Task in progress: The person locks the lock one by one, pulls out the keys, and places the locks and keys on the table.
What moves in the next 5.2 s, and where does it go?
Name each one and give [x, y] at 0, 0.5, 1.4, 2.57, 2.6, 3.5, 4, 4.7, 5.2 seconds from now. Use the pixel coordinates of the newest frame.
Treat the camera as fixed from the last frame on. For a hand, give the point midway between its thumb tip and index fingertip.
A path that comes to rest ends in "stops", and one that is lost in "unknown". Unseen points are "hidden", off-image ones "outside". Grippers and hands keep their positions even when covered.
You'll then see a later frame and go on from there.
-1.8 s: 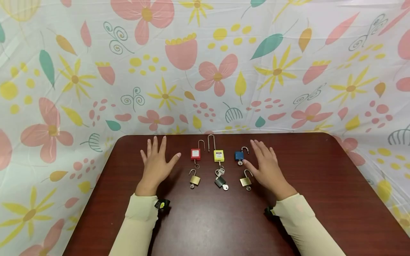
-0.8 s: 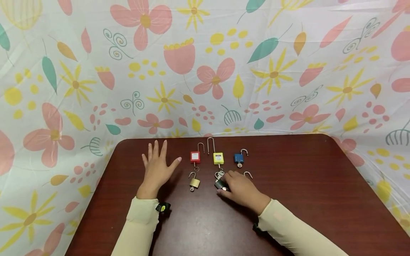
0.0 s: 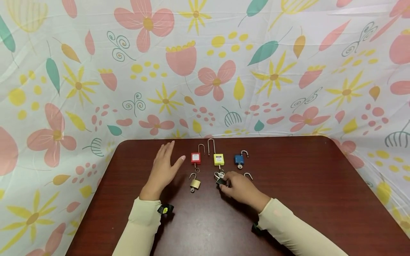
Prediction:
black padlock: [221, 182] [219, 175] [221, 172] [215, 178] stops
small silver key: hidden hidden [227, 179] [221, 183] stops
left hand: [186, 149] [202, 155] [215, 168] [213, 171] [213, 171] [214, 171] stops
right hand: [230, 185] [228, 177] [229, 172] [225, 176] [225, 176] stops

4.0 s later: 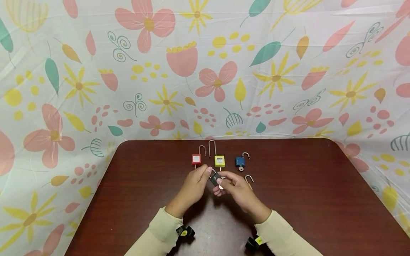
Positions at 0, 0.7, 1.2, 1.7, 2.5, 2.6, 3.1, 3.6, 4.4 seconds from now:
black padlock: [215, 178] [215, 180] [214, 179] [216, 172] [215, 172] [215, 171] [206, 166] [192, 161] [163, 165]
small silver key: [221, 186] [220, 188] [219, 187] [221, 177] [220, 177] [220, 176] [223, 173] [241, 165] [275, 168]
left hand: [216, 174] [218, 175] [218, 172] [223, 174] [220, 171] [220, 171] [214, 166] [200, 160] [170, 163]
right hand: [223, 179] [223, 180] [222, 179] [227, 175] [227, 179] [227, 178] [229, 173] [248, 166] [282, 167]

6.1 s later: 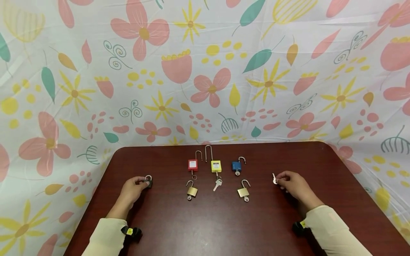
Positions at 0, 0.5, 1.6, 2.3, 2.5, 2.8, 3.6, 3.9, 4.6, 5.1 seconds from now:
brass padlock: [243, 192] [243, 192] [243, 192] [243, 191] [244, 190] [244, 184] [222, 180] [218, 180] [218, 178] [216, 183]
small silver key: [246, 199] [246, 199] hidden hidden hidden hidden hidden hidden [223, 184] [223, 190]
left hand: [154, 180] [154, 181] [153, 181] [149, 180] [149, 179] [156, 177] [202, 166] [214, 164] [214, 170] [214, 172]
right hand: [283, 180] [284, 179] [249, 192] [249, 192] [250, 189] [248, 184] [229, 178] [226, 176] [227, 175] [223, 181]

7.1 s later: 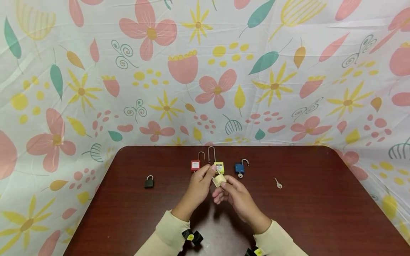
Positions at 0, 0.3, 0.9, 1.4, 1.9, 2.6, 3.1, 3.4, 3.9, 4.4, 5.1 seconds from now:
brass padlock: [219, 181] [219, 178] [218, 176] [218, 175] [219, 176] [215, 173] [206, 165] [201, 161] [184, 157] [157, 158] [132, 173]
small silver key: hidden [224, 185] [224, 182] [224, 182] [225, 182] [222, 180] [224, 177] [233, 168] [250, 167] [271, 169] [293, 174]
left hand: [221, 173] [223, 170] [221, 168] [221, 169] [221, 170] [218, 168] [208, 160] [204, 156] [189, 153] [161, 153] [137, 167]
right hand: [226, 184] [226, 181] [230, 180] [232, 180] [232, 180] [229, 179] [232, 177] [240, 173] [258, 169] [280, 170] [301, 175]

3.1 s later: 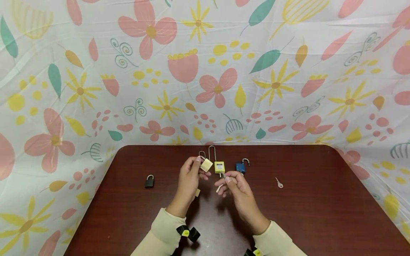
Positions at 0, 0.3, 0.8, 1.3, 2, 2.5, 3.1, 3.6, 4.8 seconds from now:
brass padlock: [206, 165] [201, 161] [185, 157] [158, 158] [133, 172] [130, 183] [132, 188] stops
small silver key: [225, 177] [233, 168] [250, 167] [272, 169] [294, 174] [294, 180] [294, 183] stops
left hand: [208, 160] [205, 156] [189, 153] [161, 153] [137, 167] [135, 177] [137, 183] stops
right hand: [233, 177] [241, 173] [259, 169] [281, 169] [303, 175] [303, 179] [303, 184] stops

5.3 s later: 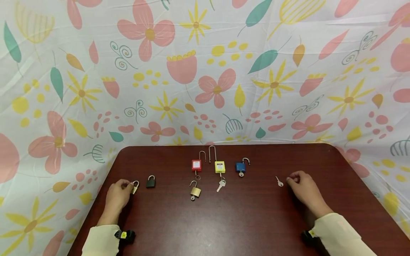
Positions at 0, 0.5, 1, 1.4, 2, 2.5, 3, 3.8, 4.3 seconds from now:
blue padlock with key: [240, 166] [240, 166] [240, 166] [240, 166] [241, 166] [229, 167] [214, 178] [210, 181] [208, 181]
left hand: [137, 184] [135, 186] [141, 190] [154, 188] [169, 184] [191, 173] [211, 167] [215, 172] [209, 167]
right hand: [296, 177] [272, 173] [254, 171] [249, 168] [249, 168] [236, 170] [221, 181] [218, 183] [217, 183]

